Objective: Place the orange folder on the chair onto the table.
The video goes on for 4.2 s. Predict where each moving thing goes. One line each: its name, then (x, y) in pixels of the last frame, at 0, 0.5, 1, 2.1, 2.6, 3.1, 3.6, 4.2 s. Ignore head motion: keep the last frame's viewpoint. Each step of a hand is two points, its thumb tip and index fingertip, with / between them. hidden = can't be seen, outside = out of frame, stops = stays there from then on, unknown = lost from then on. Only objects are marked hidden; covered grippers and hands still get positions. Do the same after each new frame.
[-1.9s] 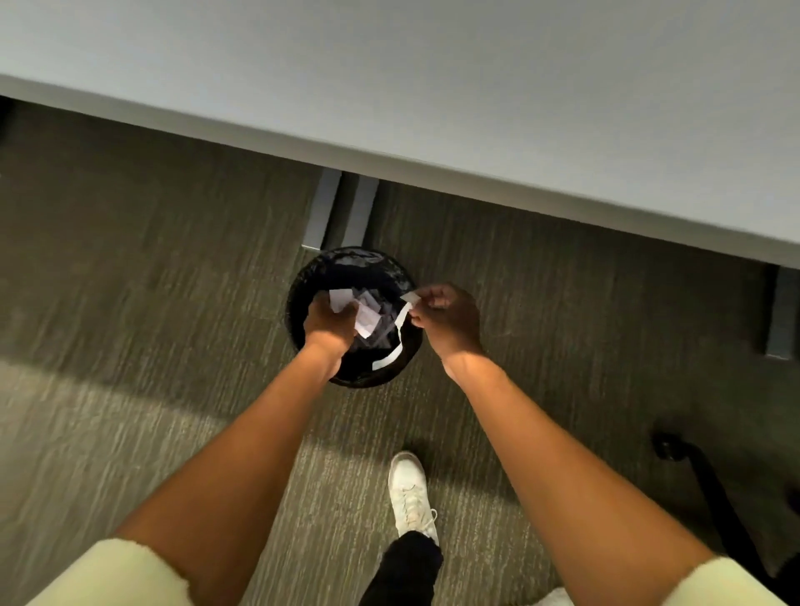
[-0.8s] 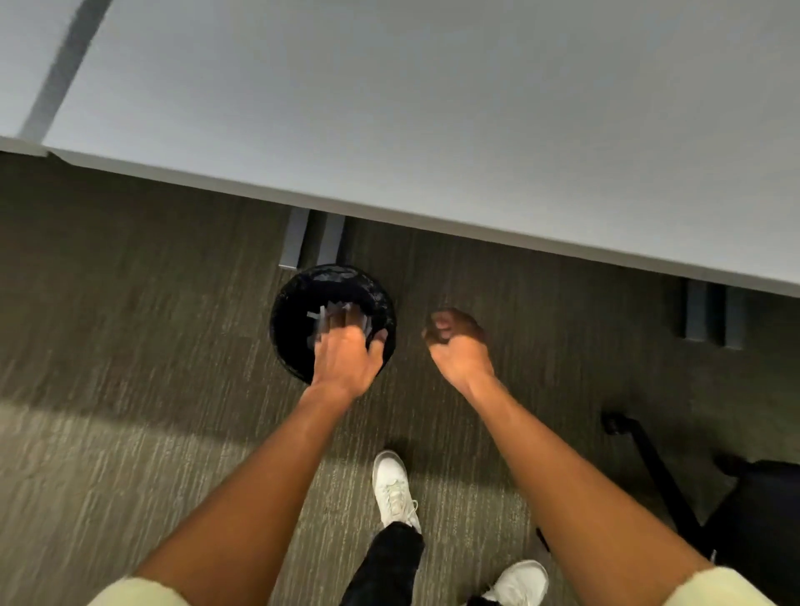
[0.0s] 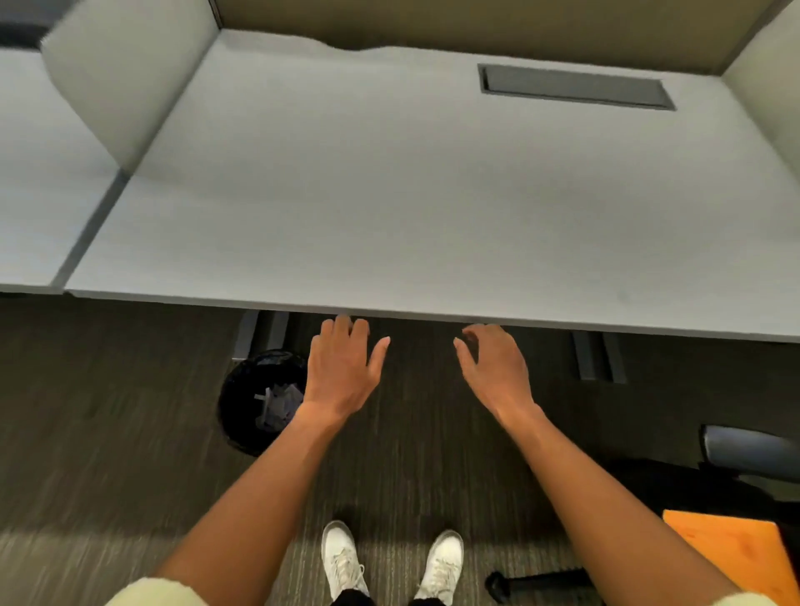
orange folder: (738, 558) (738, 558) (738, 558) (738, 558) (738, 558) outside outside outside
left hand: (384, 340)/(362, 337) (462, 59)/outside unknown
right hand: (457, 340)/(463, 329) (591, 113)/(633, 72) outside outside outside outside outside outside

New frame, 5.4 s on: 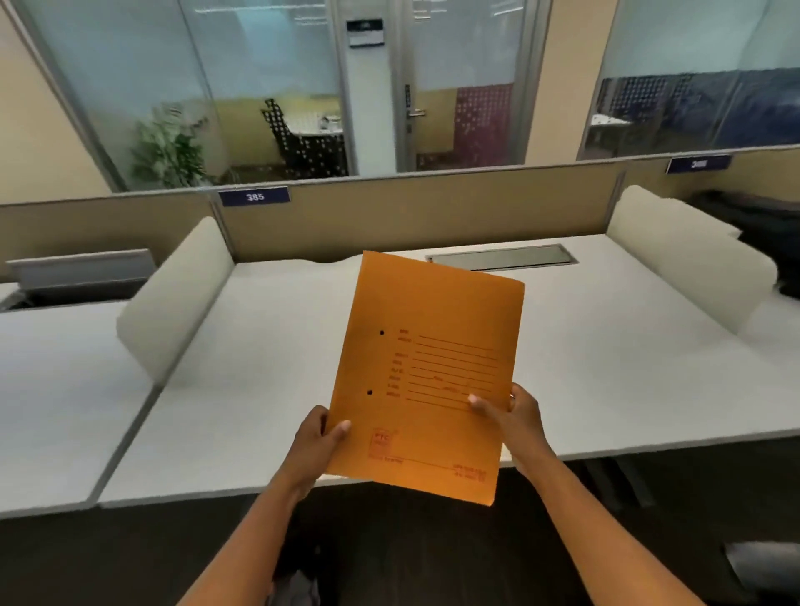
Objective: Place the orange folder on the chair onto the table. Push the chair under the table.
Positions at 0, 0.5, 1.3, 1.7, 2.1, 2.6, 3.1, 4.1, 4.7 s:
orange folder: (426, 376) (293, 356) (251, 290) (271, 273) (270, 281) (265, 288) (260, 284) (258, 291) (258, 291)
left hand: (351, 415)/(344, 413) (221, 426)/(223, 423) (178, 328)/(179, 323) (213, 305)/(219, 299) (221, 298)/(221, 299) (220, 305)/(215, 305) (234, 296)/(218, 295) (253, 376)/(236, 363) (388, 543)/(357, 501)
right hand: (470, 391)/(487, 379) (348, 379)/(365, 363) (295, 300)/(314, 295) (302, 278)/(314, 279) (296, 282)/(306, 281) (289, 289)/(301, 288) (291, 282)/(304, 281) (341, 362)/(360, 351) (514, 524)/(531, 492)

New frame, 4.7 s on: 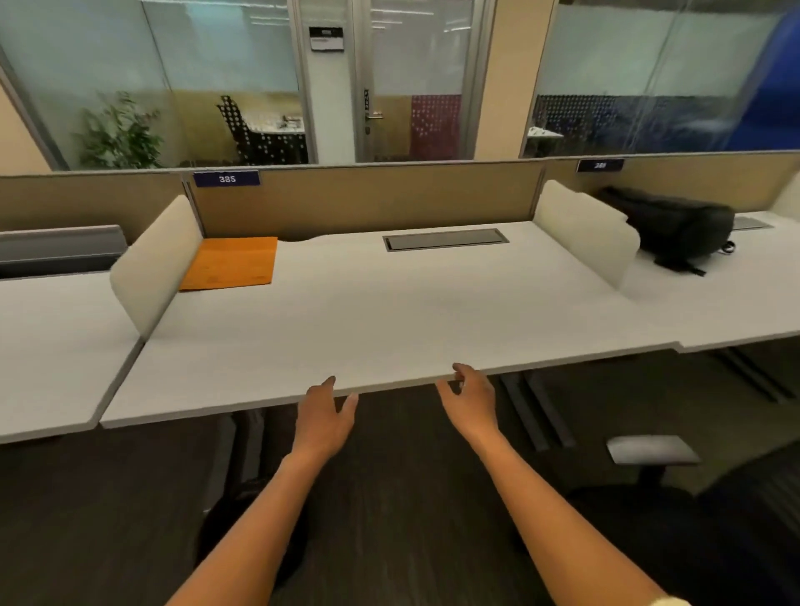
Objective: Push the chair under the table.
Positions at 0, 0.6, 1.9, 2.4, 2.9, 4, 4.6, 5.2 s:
black mesh-back office chair: (706, 531) (706, 531) (706, 531) (753, 592) (759, 587) (610, 569) (570, 557) (540, 532)
left hand: (355, 395)/(332, 378) (633, 585)/(575, 536) outside outside outside outside outside (562, 558)/(539, 585)
right hand: (440, 376)/(453, 363) (756, 570)/(758, 541) outside outside outside outside outside/(766, 539) (730, 584)/(679, 521)

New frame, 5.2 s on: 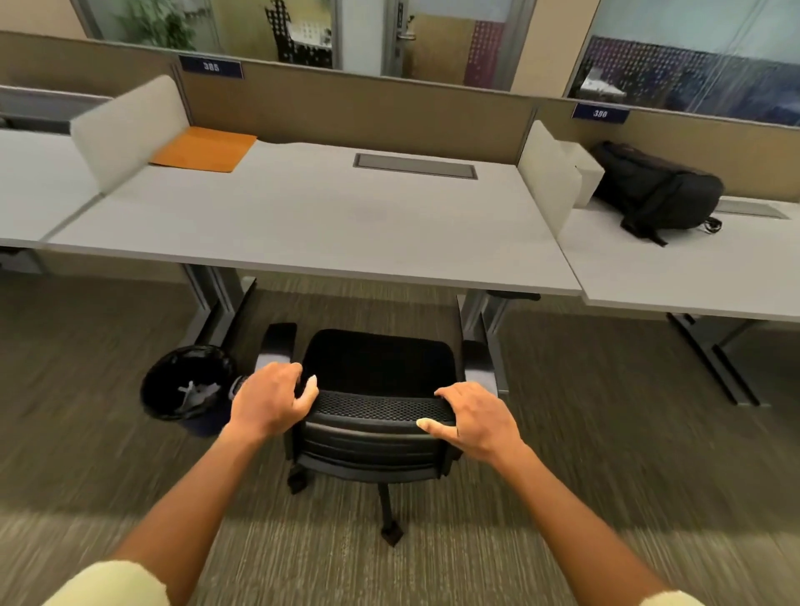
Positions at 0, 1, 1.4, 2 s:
black mesh-back office chair: (375, 406) (351, 309) (342, 295) (342, 295)
left hand: (313, 380)/(289, 394) (306, 266)/(293, 261) (304, 244)/(296, 232) (308, 251)/(292, 234)
right hand: (421, 419)/(436, 389) (386, 275)/(407, 252) (377, 258)/(396, 239) (374, 257)/(389, 242)

